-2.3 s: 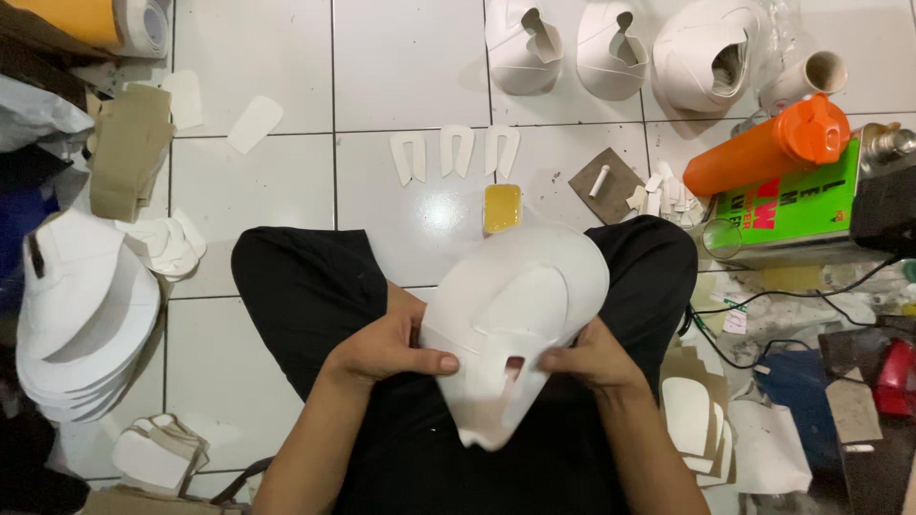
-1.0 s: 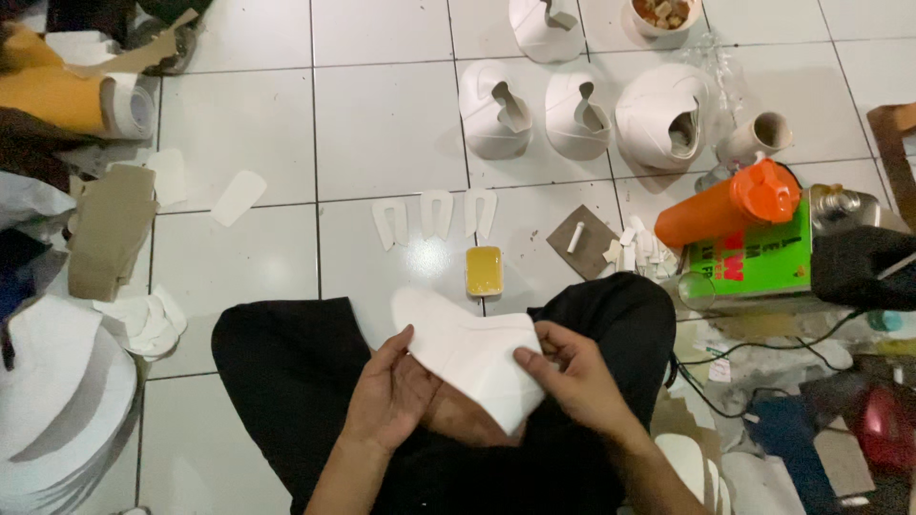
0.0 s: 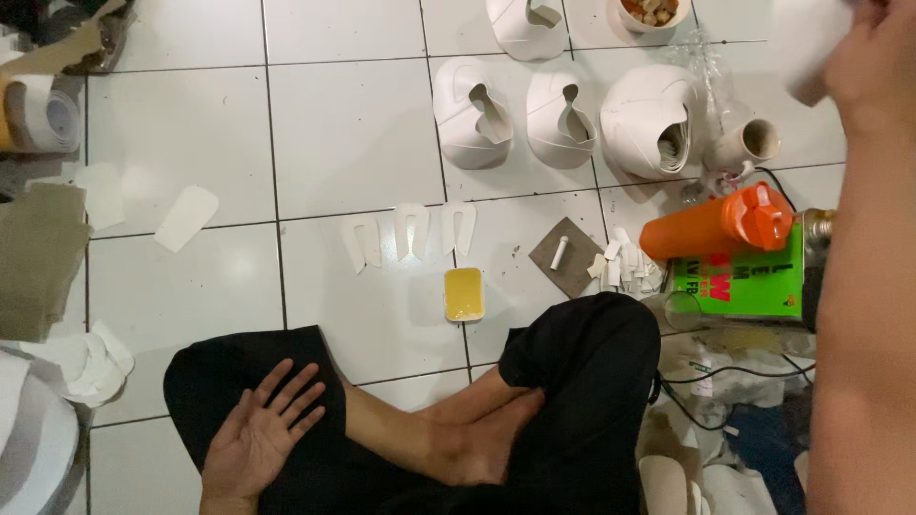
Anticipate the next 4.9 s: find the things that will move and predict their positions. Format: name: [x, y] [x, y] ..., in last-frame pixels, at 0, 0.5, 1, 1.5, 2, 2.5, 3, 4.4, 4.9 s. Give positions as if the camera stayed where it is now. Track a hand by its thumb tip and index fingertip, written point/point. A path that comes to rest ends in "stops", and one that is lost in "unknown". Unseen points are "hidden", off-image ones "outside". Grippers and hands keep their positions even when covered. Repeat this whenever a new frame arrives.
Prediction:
white shoe upper: [810, 43] [656, 115] [650, 123] stops
white shoe upper: [472, 113] [472, 113] [465, 111] [464, 103] [286, 473] [312, 464] [305, 471] [302, 482] [302, 482]
white U-shaped eyelet piece: [362, 239] [362, 239] [362, 239] [362, 239] [362, 239] [359, 232] [349, 228] [515, 416] [561, 437]
left hand: [249, 394]/[291, 368] [247, 392]/[290, 367] [247, 391]/[293, 365] [240, 403]/[279, 369] [273, 265]/[281, 255] [364, 263]/[369, 269] [356, 264]/[363, 264] [279, 297]/[266, 270] [130, 307]/[138, 304]
right hand: [840, 39]/[809, 8] [660, 165]/[637, 160] [481, 173]/[490, 149] [467, 145]/[469, 144] outside outside outside [522, 434]/[519, 424] [565, 458]/[565, 454]

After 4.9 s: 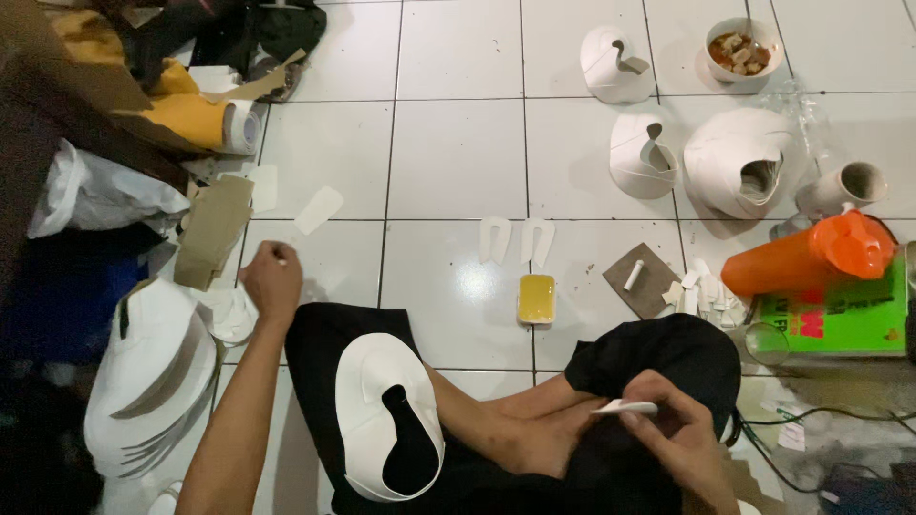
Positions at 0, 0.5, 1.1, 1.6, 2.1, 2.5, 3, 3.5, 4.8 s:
white shoe upper: [389, 415] [389, 415] [405, 424] [516, 401] [529, 403] [535, 409] [533, 413] [498, 411] [502, 441]
white U-shaped eyelet piece: [625, 408] [658, 435] [572, 401] [570, 486] [544, 483] [538, 494] [538, 498] [542, 488] [558, 482]
left hand: [278, 258]/[283, 258] [209, 319]/[233, 345] [407, 360]/[377, 366] [509, 377]/[481, 414] [539, 394]/[497, 439] [543, 405]/[495, 451] [543, 411]/[505, 455] [531, 474]/[529, 453] [509, 493]/[518, 462]
right hand: [628, 420]/[628, 420] [678, 428]/[670, 423] [585, 408]/[581, 389] [584, 483]/[567, 470] [554, 483]/[542, 481] [551, 494]/[543, 502] [548, 493]/[546, 511] [531, 490]/[537, 488] [550, 496]/[538, 489]

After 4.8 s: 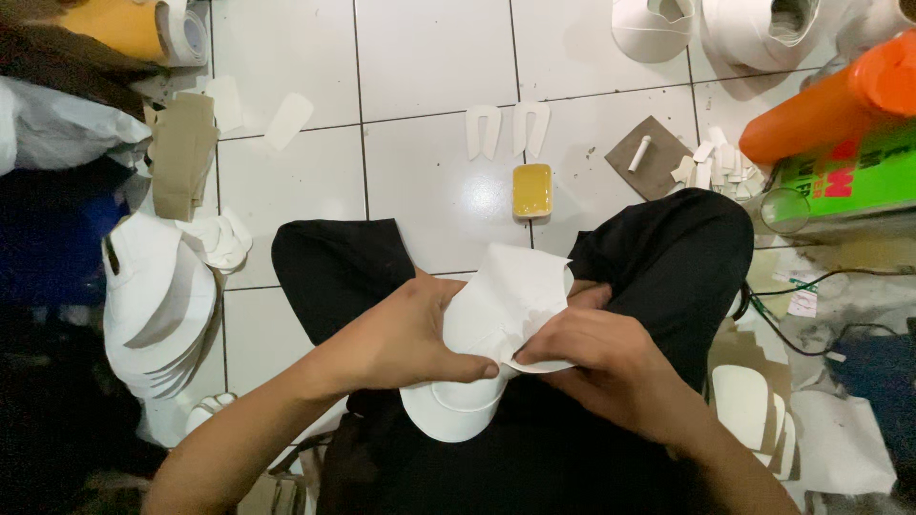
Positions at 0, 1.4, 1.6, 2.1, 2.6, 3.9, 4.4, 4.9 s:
white shoe upper: [487, 332] [487, 336] [480, 327] [478, 326] [482, 313] [489, 300] [487, 303] [484, 314]
white U-shaped eyelet piece: [537, 360] [563, 371] [567, 347] [568, 340] [561, 334] [539, 329] [527, 333] [521, 342]
left hand: [491, 378]/[501, 348] [495, 319]/[466, 350] [493, 335]/[476, 353] [489, 361]/[489, 351] [491, 369]/[480, 335] [489, 348]/[477, 318] [501, 356]/[481, 320] [491, 363]/[486, 335]
right hand: [535, 377]/[523, 372] [527, 373]/[521, 374] [526, 370]/[520, 368] [525, 363]/[525, 346] [518, 353]/[525, 332] [513, 351]/[523, 340] [517, 355]/[525, 341] [528, 362]/[549, 361]

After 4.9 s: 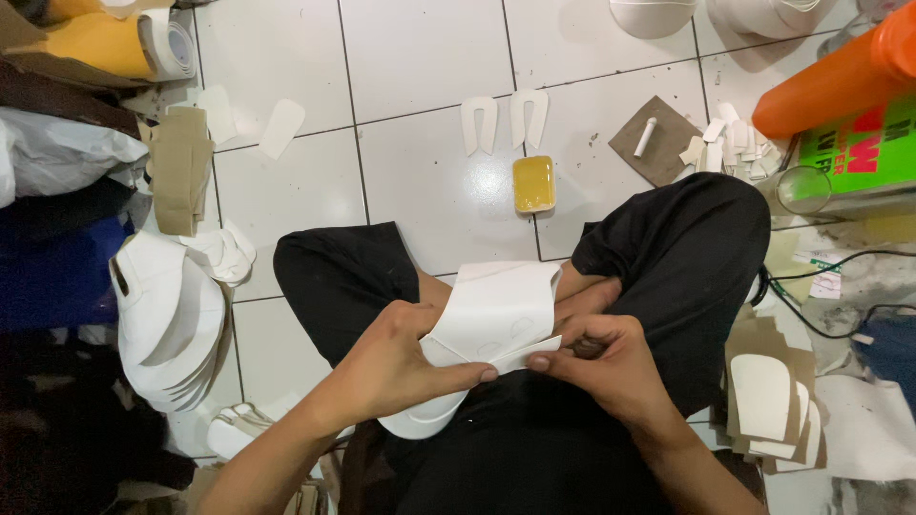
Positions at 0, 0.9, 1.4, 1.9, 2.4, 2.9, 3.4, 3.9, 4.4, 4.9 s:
white shoe upper: [484, 326] [483, 330] [493, 327] [505, 312] [493, 306] [488, 331] [495, 319] [461, 313] [451, 285] [437, 300]
white U-shaped eyelet piece: [524, 353] [517, 354] [528, 345] [534, 326] [531, 314] [536, 339] [540, 347] [499, 329] [512, 292] [489, 331]
left hand: [492, 382]/[486, 351] [492, 389]/[492, 352] [515, 374]/[500, 332] [520, 359]/[503, 336] [524, 346]/[501, 298] [504, 366]/[506, 350] [498, 376]/[494, 351] [464, 358]/[460, 335] [424, 397]/[444, 299] [446, 324]/[476, 332]
right hand: [533, 371]/[555, 369] [542, 346]/[552, 337] [512, 358]/[528, 321] [513, 335]/[536, 305] [507, 325]/[522, 301] [514, 351]/[503, 338] [519, 350]/[525, 338] [513, 296]/[525, 320] [502, 310]/[518, 291] [481, 360]/[478, 322]

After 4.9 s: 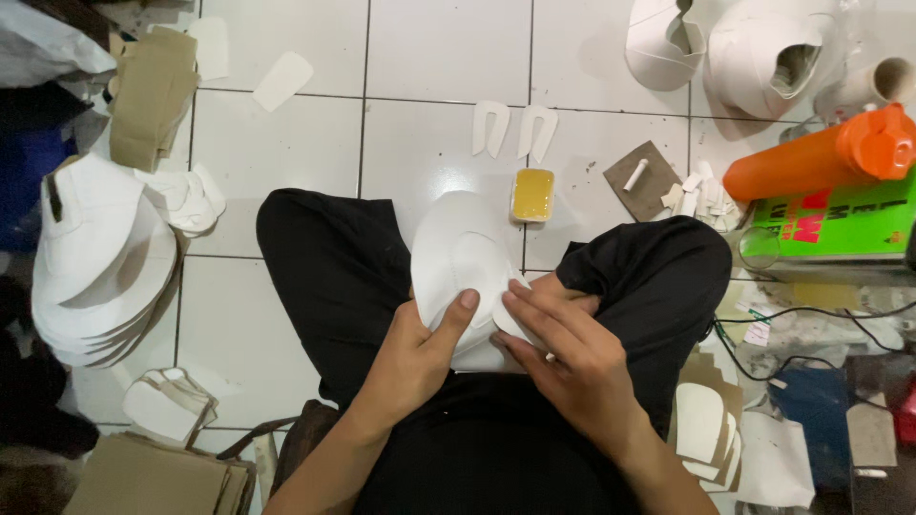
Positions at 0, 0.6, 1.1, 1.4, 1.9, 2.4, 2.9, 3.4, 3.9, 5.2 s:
white shoe upper: [465, 279] [478, 271] [478, 272] [480, 275] [481, 272] [470, 260] [483, 243] [482, 258] [476, 244] [486, 230]
white U-shaped eyelet piece: [512, 318] [527, 298] [518, 309] [523, 308] [515, 313] [506, 323] [521, 295] [517, 319] [518, 307] [510, 267]
left hand: [475, 303]/[493, 318] [478, 300]/[497, 292] [476, 293]/[477, 262] [477, 293]/[476, 265] [481, 290]/[476, 264] [485, 298]/[487, 293] [488, 265]/[481, 273] [512, 284]/[487, 293] [494, 277]/[473, 297] [480, 260]/[497, 282]
right hand: [499, 344]/[508, 306] [534, 327]/[532, 303] [522, 345]/[518, 313] [548, 339]/[532, 312] [521, 348]/[516, 313] [503, 354]/[500, 302] [509, 270]/[517, 266] [506, 294]/[513, 285] [516, 307]/[517, 291] [492, 271]/[488, 282]

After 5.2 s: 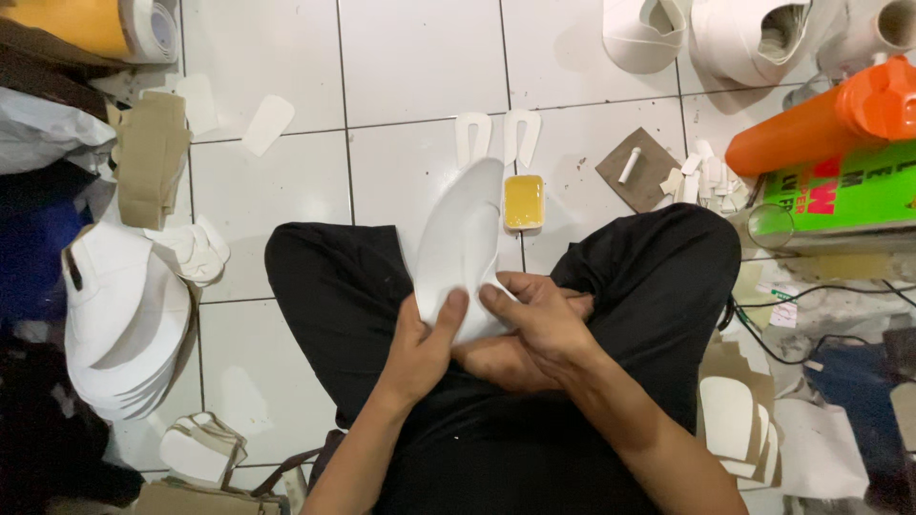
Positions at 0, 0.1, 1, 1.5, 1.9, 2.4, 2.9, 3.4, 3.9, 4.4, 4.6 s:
white shoe upper: [461, 255] [442, 278] [515, 280] [508, 302] [508, 318] [521, 312] [519, 323] [502, 273] [540, 271] [551, 271] [572, 257]
white U-shaped eyelet piece: [490, 289] [494, 301] [485, 305] [470, 318] [470, 323] [495, 311] [492, 330] [456, 294] [498, 305] [508, 292] [528, 275]
left hand: [452, 291]/[476, 308] [384, 284]/[458, 274] [427, 301]/[412, 275] [484, 286]/[488, 299] [427, 261]/[474, 286] [523, 321]/[510, 323] [530, 349]/[520, 334] [485, 304]/[477, 313] [524, 316]/[513, 315] [520, 324]/[510, 337] [528, 318]/[512, 341]
right hand: [474, 294]/[474, 304] [482, 321]/[487, 317] [509, 321]/[527, 294] [499, 351]/[523, 320] [502, 316]/[519, 304] [520, 274]/[528, 288] [498, 322]/[521, 299] [612, 348]/[529, 294] [517, 306]/[540, 292] [536, 290]/[551, 279] [560, 275]/[570, 263]

